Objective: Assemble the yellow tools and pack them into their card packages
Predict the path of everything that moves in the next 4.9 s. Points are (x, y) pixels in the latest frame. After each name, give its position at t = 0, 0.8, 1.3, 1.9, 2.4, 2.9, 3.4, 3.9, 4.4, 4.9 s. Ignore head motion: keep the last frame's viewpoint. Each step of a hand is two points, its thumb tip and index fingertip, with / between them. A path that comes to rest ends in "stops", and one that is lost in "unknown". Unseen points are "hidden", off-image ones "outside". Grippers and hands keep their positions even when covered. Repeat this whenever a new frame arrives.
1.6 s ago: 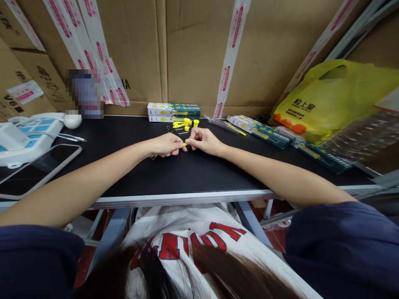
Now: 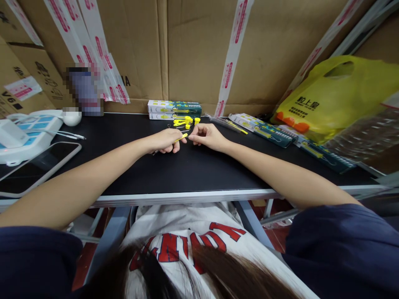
right hand: (186, 139)/(194, 139) (186, 139)/(194, 140) (185, 140)/(193, 139) (185, 139)/(191, 138) (185, 136)/(194, 139) (186, 134)/(195, 138) (185, 134)/(195, 138) (188, 131)/(195, 133) (187, 141)/(194, 142) (187, 137)/(195, 135)

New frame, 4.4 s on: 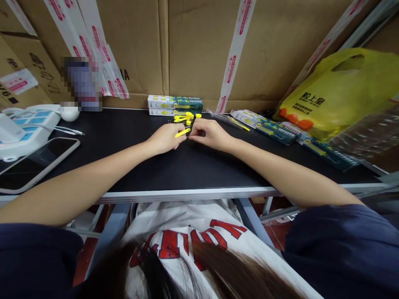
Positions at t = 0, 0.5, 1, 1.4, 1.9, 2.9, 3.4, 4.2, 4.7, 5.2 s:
long yellow tool body: (180, 135) (180, 130) (180, 136) (179, 139) (180, 141) (180, 139) (185, 132) (184, 118) (173, 118) (165, 117)
left hand: (185, 137)/(181, 141) (187, 133)/(185, 136) (185, 134)/(188, 140) (184, 140)/(187, 146) (185, 142)/(187, 148) (191, 137)/(193, 137) (190, 134)/(192, 127) (186, 106)/(180, 109) (177, 95)/(172, 104) (174, 90)/(170, 107)
right hand: (188, 138)/(195, 139) (188, 133)/(196, 131) (187, 134)/(195, 133) (186, 137)/(195, 136) (185, 139)/(196, 136) (185, 133)/(197, 134) (192, 128)/(193, 136) (188, 117)/(190, 128) (182, 132)/(185, 138) (188, 127)/(188, 127)

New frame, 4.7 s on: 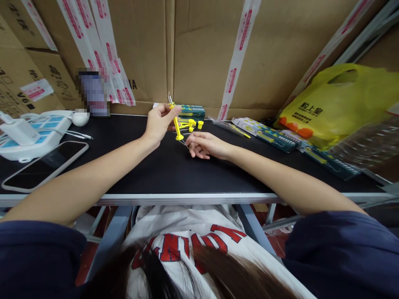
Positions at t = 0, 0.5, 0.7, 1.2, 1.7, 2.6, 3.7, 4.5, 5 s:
long yellow tool body: (176, 125) (169, 124) (172, 132) (176, 128) (166, 132) hidden (183, 136) stops
short yellow plastic handle piece: (183, 125) (183, 125) (183, 125) (183, 125) (183, 125) hidden (198, 139) stops
left hand: (182, 104)/(176, 112) (178, 99)/(174, 115) (188, 113)/(181, 126) (182, 119)/(183, 128) (171, 118)/(176, 123) (181, 122)/(185, 130) (193, 136)/(187, 137) stops
right hand: (185, 138)/(188, 144) (191, 133)/(191, 134) (203, 124)/(204, 125) (205, 130)/(203, 129) (199, 135)/(196, 134) (178, 122)/(179, 123) (196, 139)/(195, 135) (195, 143)/(199, 138) (196, 136)/(198, 137)

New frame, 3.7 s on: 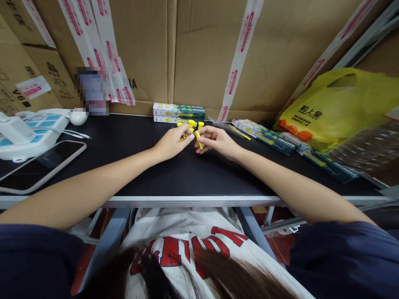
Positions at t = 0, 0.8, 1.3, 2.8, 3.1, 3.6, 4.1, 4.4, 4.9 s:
long yellow tool body: (183, 137) (185, 139) (185, 138) hidden hidden (184, 145) (169, 149) (167, 144) (167, 145)
short yellow plastic handle piece: (199, 140) (201, 143) (201, 141) (200, 140) (204, 143) (204, 137) (194, 134) (185, 124) (181, 119)
left hand: (194, 137)/(188, 138) (194, 139)/(190, 140) (194, 137)/(190, 139) (196, 138)/(192, 145) (195, 141)/(192, 150) (196, 143)/(195, 151) (185, 135)/(187, 138) (179, 120)/(182, 128) (184, 126)/(185, 129)
right hand: (197, 140)/(196, 136) (196, 145)/(200, 140) (198, 137)/(199, 138) (195, 148)/(202, 141) (196, 147)/(206, 144) (204, 139)/(206, 139) (199, 139)/(201, 138) (208, 129)/(208, 128) (234, 116)/(231, 115)

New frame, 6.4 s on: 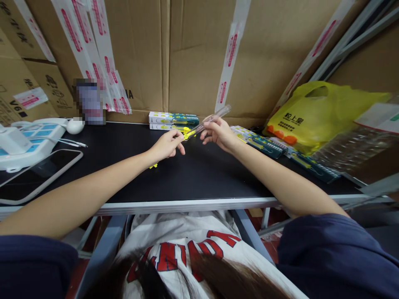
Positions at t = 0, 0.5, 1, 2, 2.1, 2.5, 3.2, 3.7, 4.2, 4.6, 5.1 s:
long yellow tool body: (166, 154) (174, 151) (185, 147) (202, 132) (202, 132) (202, 131) (202, 129) (203, 128) (201, 135) (199, 134) (197, 134)
short yellow plastic handle piece: (189, 135) (193, 137) (207, 127) (228, 106) (228, 106) (229, 106) (227, 105) (233, 108) (225, 116) (220, 121) (220, 124)
clear plastic tube: (211, 120) (203, 127) (211, 124) (233, 103) (234, 103) (234, 102) (218, 114) (216, 120) (212, 129) (218, 126) (220, 127)
left hand: (183, 137)/(182, 140) (183, 144)/(185, 132) (191, 147)/(191, 130) (194, 154)/(187, 145) (193, 153)/(187, 146) (191, 148)/(187, 148) (187, 142)/(186, 145) (189, 141)/(187, 144) (188, 146)/(186, 150) (187, 147)/(188, 142) (183, 141)/(186, 136)
right hand: (201, 124)/(206, 122) (195, 130)/(194, 130) (194, 135)/(191, 137) (211, 109)/(211, 118) (212, 109)/(211, 118) (212, 107)/(211, 116) (200, 119)/(199, 127) (198, 129)/(194, 132) (194, 138)/(191, 140) (192, 135)/(192, 138) (193, 135)/(194, 138)

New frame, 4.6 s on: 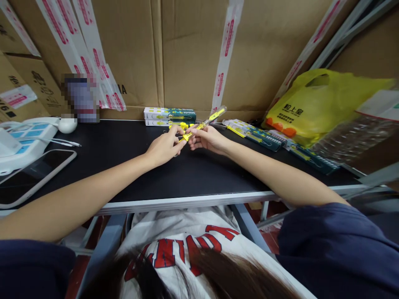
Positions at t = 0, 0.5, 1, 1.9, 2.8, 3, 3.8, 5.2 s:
long yellow tool body: (196, 130) (193, 129) (194, 128) (197, 126) (197, 125) (196, 127) (173, 120) (165, 123)
short yellow plastic handle piece: (216, 115) (216, 118) (222, 118) (219, 114) (220, 110) (220, 113) (201, 112) (190, 122)
clear plastic tube: (211, 120) (212, 121) (217, 120) (214, 117) (212, 117) (211, 118) (191, 114) (181, 123)
left hand: (184, 143)/(185, 138) (179, 137)/(182, 132) (184, 136)/(178, 130) (185, 140)/(179, 137) (184, 139)/(181, 135) (181, 137)/(184, 130) (163, 121)/(164, 128) (155, 117)/(154, 129)
right hand: (188, 130)/(189, 134) (189, 130)/(190, 133) (194, 124)/(195, 128) (193, 119)/(196, 127) (190, 125)/(189, 131) (189, 125)/(190, 134) (200, 131)/(199, 126) (192, 131)/(191, 130)

